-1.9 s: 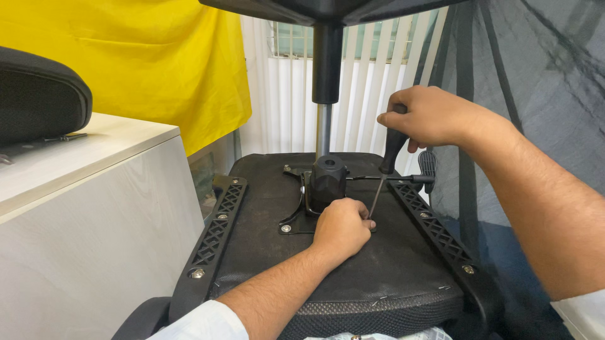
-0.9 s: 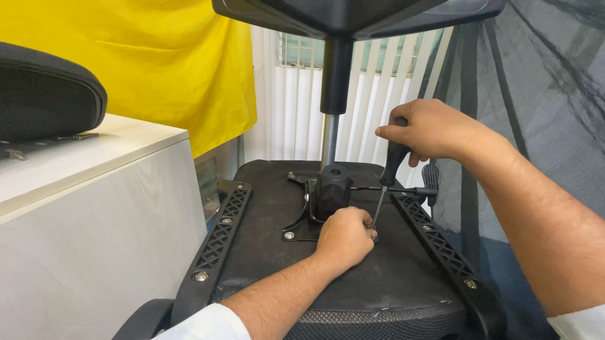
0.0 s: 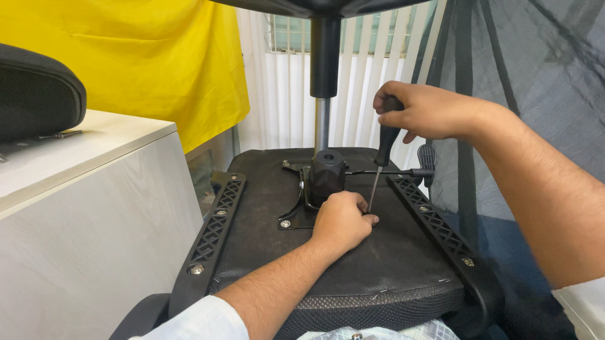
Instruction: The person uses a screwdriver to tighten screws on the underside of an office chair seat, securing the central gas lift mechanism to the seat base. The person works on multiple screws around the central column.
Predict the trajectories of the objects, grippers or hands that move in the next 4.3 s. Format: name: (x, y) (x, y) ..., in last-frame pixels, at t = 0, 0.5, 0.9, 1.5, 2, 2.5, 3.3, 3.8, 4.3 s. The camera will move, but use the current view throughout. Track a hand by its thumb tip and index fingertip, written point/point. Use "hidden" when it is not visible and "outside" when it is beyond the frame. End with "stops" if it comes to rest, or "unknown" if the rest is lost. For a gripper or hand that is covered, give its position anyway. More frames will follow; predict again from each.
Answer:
right hand: (379, 118)/(379, 107) (375, 113)/(369, 105) (387, 110)/(396, 108) (397, 107)/(395, 107) (388, 110)/(388, 103) (388, 109)/(390, 109) (378, 115)/(386, 106) (379, 112)/(379, 100) (379, 114)/(377, 96)

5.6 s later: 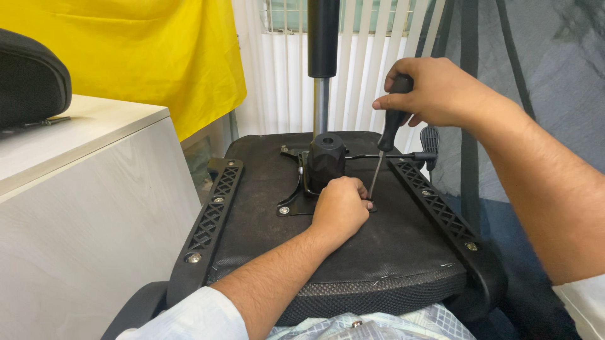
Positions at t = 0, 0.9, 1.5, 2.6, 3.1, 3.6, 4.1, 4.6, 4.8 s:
right hand: (375, 104)/(396, 95) (398, 93)/(390, 72) (391, 105)/(389, 82) (396, 101)/(391, 82) (400, 91)/(397, 93) (397, 89)/(415, 89) (402, 99)/(423, 94) (400, 104)/(418, 102) (406, 105)/(405, 91)

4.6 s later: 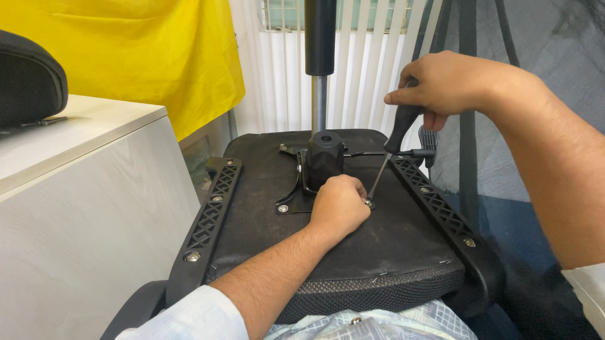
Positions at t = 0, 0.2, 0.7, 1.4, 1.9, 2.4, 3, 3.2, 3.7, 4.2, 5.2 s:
right hand: (399, 99)/(417, 97) (405, 101)/(404, 86) (398, 92)/(416, 89) (397, 100)/(390, 82) (387, 96)/(392, 82) (387, 89)/(403, 86) (387, 91)/(408, 92) (390, 103)/(386, 77) (381, 99)/(379, 83) (394, 105)/(391, 82) (374, 102)/(395, 91)

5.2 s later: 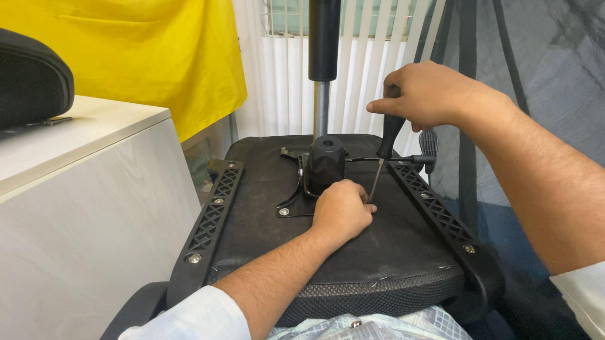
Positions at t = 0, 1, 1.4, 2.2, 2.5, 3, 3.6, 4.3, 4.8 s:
left hand: (373, 210)/(364, 206) (362, 209)/(364, 206) (360, 211)/(364, 207) (365, 205)/(364, 205) (370, 209)/(364, 208) (364, 207)/(362, 205) (370, 208)/(363, 208) (362, 211)/(364, 207) (363, 208)/(365, 207)
right hand: (377, 110)/(398, 100) (383, 110)/(403, 101) (382, 110)/(392, 101) (391, 101)/(414, 104) (385, 103)/(393, 94) (386, 109)/(385, 91) (391, 105)/(384, 83) (395, 105)/(398, 98) (389, 114)/(393, 96)

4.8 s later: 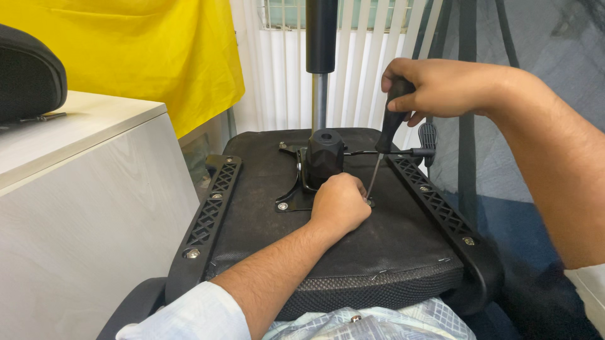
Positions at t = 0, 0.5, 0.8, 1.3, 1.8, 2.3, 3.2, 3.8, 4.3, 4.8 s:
left hand: (362, 201)/(363, 201) (360, 201)/(360, 200) (359, 203)/(360, 200) (361, 199)/(362, 197) (368, 195)/(371, 190) (368, 193)/(370, 189) (370, 188)/(370, 188) stops
right hand: (388, 106)/(392, 87) (384, 100)/(384, 90) (380, 105)/(398, 95) (379, 112)/(379, 89) (374, 111)/(375, 96) (382, 97)/(380, 73) (382, 88)/(372, 74) (387, 87)/(368, 73) (375, 94)/(374, 83) (383, 96)/(370, 80)

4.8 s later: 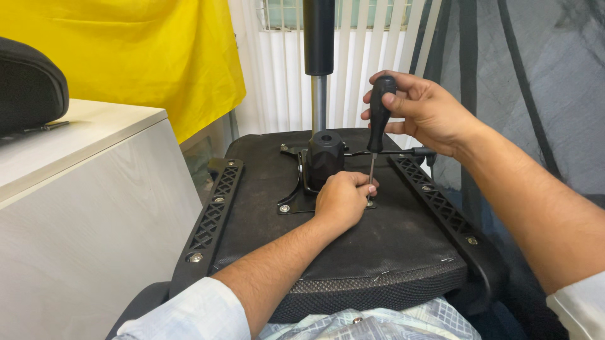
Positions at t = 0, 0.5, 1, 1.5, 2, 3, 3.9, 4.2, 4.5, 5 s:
right hand: (382, 96)/(369, 81) (379, 94)/(375, 76) (378, 100)/(368, 82) (383, 95)/(377, 84) (387, 94)/(375, 82) (388, 93)/(374, 69) (387, 84)/(366, 73) (386, 87)/(382, 83) (364, 93)/(362, 85) (380, 87)/(364, 81)

